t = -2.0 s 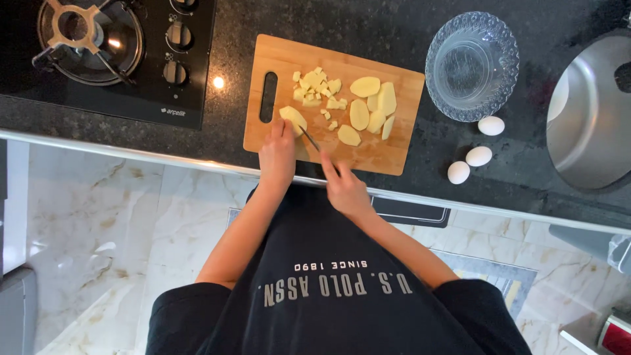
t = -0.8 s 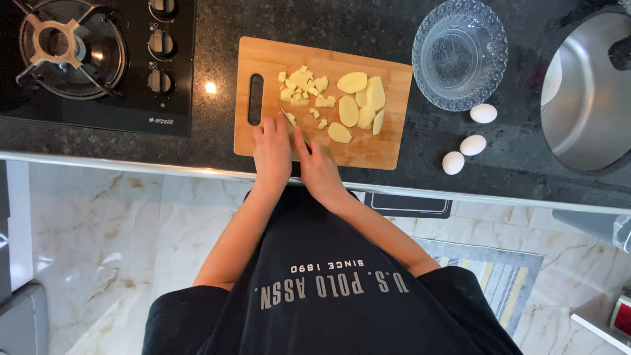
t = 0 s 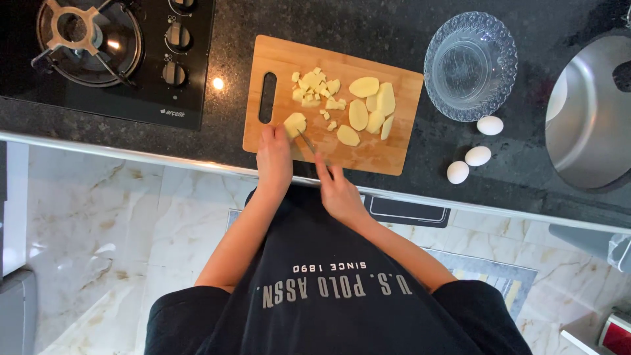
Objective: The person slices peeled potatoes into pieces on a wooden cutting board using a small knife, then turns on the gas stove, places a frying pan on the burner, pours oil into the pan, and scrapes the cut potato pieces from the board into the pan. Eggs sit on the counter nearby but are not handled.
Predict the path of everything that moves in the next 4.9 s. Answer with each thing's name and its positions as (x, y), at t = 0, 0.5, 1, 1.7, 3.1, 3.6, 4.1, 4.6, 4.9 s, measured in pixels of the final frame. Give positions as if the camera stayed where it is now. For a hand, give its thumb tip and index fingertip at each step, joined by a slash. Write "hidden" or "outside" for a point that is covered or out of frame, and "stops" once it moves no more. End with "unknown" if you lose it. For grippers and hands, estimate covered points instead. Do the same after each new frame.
small knife with black handle: (314, 151) (299, 150) (330, 146) (368, 154) (306, 150) (310, 154) (296, 152) (289, 151) (328, 157)
peeled potato slice: (295, 124) (293, 126) (311, 113) (306, 116) stops
peeled potato slice: (348, 135) (348, 135) (348, 135) (332, 149) (283, 133) (285, 130) (285, 132) (290, 132) (297, 126)
left hand: (287, 140)/(280, 127) (280, 144)/(275, 133) (309, 133)/(303, 112) (317, 151)/(330, 138) (287, 144)/(275, 139) (280, 144)/(273, 135) (279, 145)/(271, 142) (275, 149)/(273, 145) (299, 142)/(287, 124)
right hand: (324, 184)/(317, 155) (318, 181)/(308, 152) (342, 176)/(337, 147) (373, 178)/(376, 153) (319, 179)/(309, 151) (321, 184)/(313, 155) (308, 183)/(300, 154) (306, 183)/(296, 153) (337, 185)/(333, 159)

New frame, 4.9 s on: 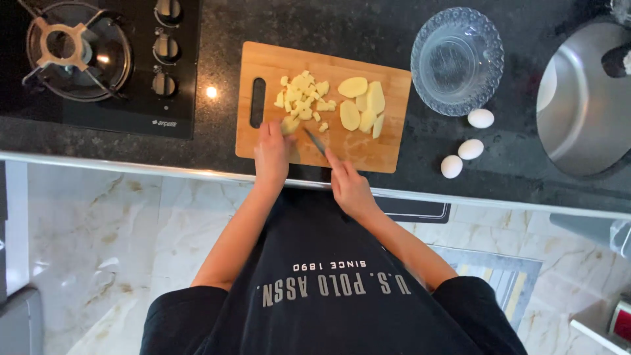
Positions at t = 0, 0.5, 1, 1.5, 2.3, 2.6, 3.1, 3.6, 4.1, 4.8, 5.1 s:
small knife with black handle: (322, 150) (388, 150) (352, 134) (302, 140) (334, 147) (314, 137) (320, 144) (311, 144) (300, 143) (343, 147) (307, 140)
peeled potato slice: (290, 124) (275, 115) stops
oval potato slice: (349, 115) (349, 112) (303, 138) (284, 127) (289, 135) (292, 130) (293, 131) (292, 133) (296, 131) (301, 126) (301, 126)
oval potato slice: (353, 87) (353, 87) (353, 87) (353, 87) (353, 87) (353, 87) (353, 87) (353, 87) (353, 87) (289, 111) (261, 122)
left hand: (293, 137)/(280, 120) (353, 120)/(356, 107) (297, 130)/(294, 128) (287, 148)/(284, 139) (287, 154)/(291, 133) (301, 145)/(281, 136) (298, 149)/(283, 135) (297, 150)/(283, 143) (293, 151)/(287, 146) (332, 69)/(334, 58) (270, 124)/(251, 113)
right hand: (333, 178)/(328, 151) (388, 170)/(395, 149) (361, 155)/(357, 133) (325, 153)/(302, 137) (356, 160)/(333, 144) (336, 160)/(317, 137) (346, 165)/(325, 145) (335, 161)/(314, 140) (325, 162)/(306, 143) (358, 160)/(349, 142) (333, 149)/(309, 135)

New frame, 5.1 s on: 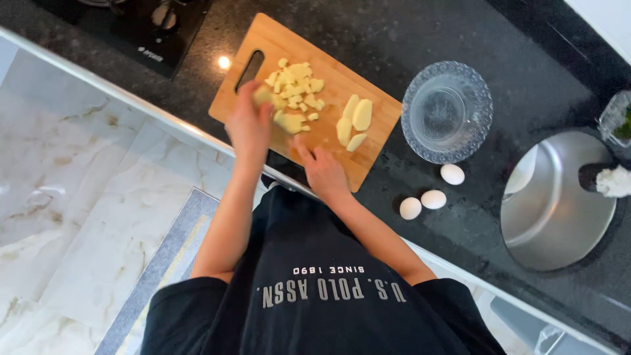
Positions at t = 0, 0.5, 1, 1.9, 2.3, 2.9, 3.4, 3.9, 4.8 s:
small knife with black handle: (294, 141) (279, 138) (291, 160) (290, 148) (289, 157) (270, 143) (351, 162) (353, 168) (332, 181)
oval potato slice: (262, 96) (264, 124) (268, 127) (272, 125) (272, 125) (274, 125) (282, 116) stops
peeled potato slice: (343, 131) (343, 131) (343, 131) (343, 131) (343, 131) (343, 131) (343, 131) (319, 138) (307, 149)
left hand: (269, 105)/(257, 84) (265, 142)/(259, 126) (260, 140)/(261, 124) (263, 142)/(256, 119) (265, 139)/(258, 127) (262, 142)/(260, 132) (324, 133)/(328, 118) (329, 147)/(318, 130) (299, 147)/(306, 144)
right hand: (312, 163)/(298, 138) (293, 167)/(282, 139) (313, 190)/(300, 162) (303, 182)/(295, 151) (302, 184)/(292, 155) (289, 174)/(280, 144) (352, 190)/(356, 162) (354, 192)/(361, 168) (344, 210)/(339, 182)

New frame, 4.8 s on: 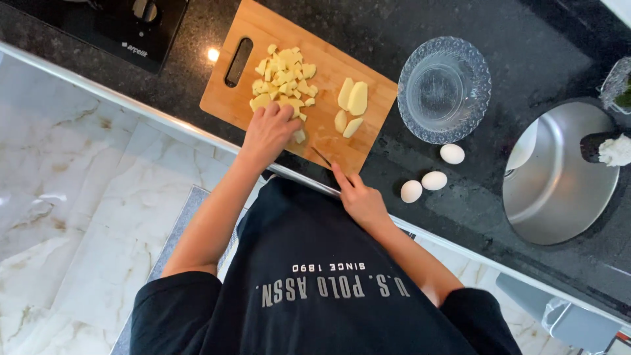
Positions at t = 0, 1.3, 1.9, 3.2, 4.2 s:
small knife with black handle: (329, 164) (351, 155) (352, 140) (337, 144) (382, 161)
peeled potato slice: (298, 134) hidden (289, 121) stops
small potato slice: (340, 121) (340, 121) (353, 126) (337, 124) hidden
left hand: (290, 132)/(297, 129) (309, 128)/(313, 117) (344, 124)/(355, 116) (321, 132)/(322, 121) (347, 138)/(360, 130)
right hand: (345, 191)/(336, 164) (353, 181)/(355, 154) (352, 171)/(356, 142) (338, 178)/(345, 147) (381, 185)/(392, 162)

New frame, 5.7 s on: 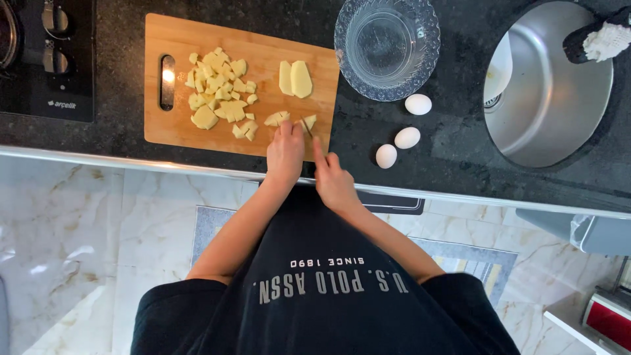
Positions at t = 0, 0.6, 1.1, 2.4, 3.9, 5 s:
small knife with black handle: (313, 139) (318, 155) (345, 139) (315, 112) (309, 109) (321, 140)
narrow potato wedge: (308, 123) (307, 122) (308, 145) stops
large potato slice: (301, 79) (301, 79) (307, 82) (311, 110) (308, 102) (302, 120)
peeled potato slice: (285, 78) (285, 78) (285, 78) (285, 78) (285, 78) (276, 99)
left hand: (297, 137)/(297, 130) (290, 134)/(290, 130) (299, 86)/(299, 76) (293, 114)/(313, 105) (299, 116)/(300, 100) (276, 105)/(277, 102)
right hand: (320, 171)/(319, 139) (330, 187)/(326, 158) (346, 165)/(350, 139) (332, 137)/(316, 111) (317, 144)/(317, 110) (331, 164)/(329, 135)

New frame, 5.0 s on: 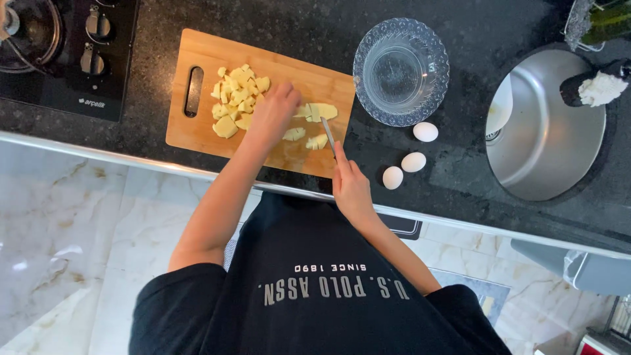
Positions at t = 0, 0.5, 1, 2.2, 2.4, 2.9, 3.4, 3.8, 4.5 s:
small knife with black handle: (333, 144) (307, 141) (309, 151) (296, 118) (308, 144) (346, 148) (357, 198) stops
peeled potato slice: (291, 102) (288, 117) (288, 118) (300, 108) (297, 108) (295, 128) stops
black stove knob: (98, 26) (98, 26) (98, 26) (98, 26) (98, 26) (98, 26) (98, 26) (98, 26) (165, 93)
left hand: (291, 107)/(292, 104) (278, 111)/(289, 96) (282, 118)/(292, 114) (286, 117)/(286, 114) (284, 115)/(284, 113) (293, 138)/(296, 125) (250, 183)/(228, 165) (124, 224)/(105, 218) outside
right hand: (337, 171)/(340, 142) (318, 169)/(316, 138) (326, 181)/(319, 148) (307, 151)/(306, 119) (323, 174)/(321, 145) (355, 168)/(352, 145) (273, 168)/(269, 151) (196, 100)/(199, 89) (153, 99)/(173, 94)

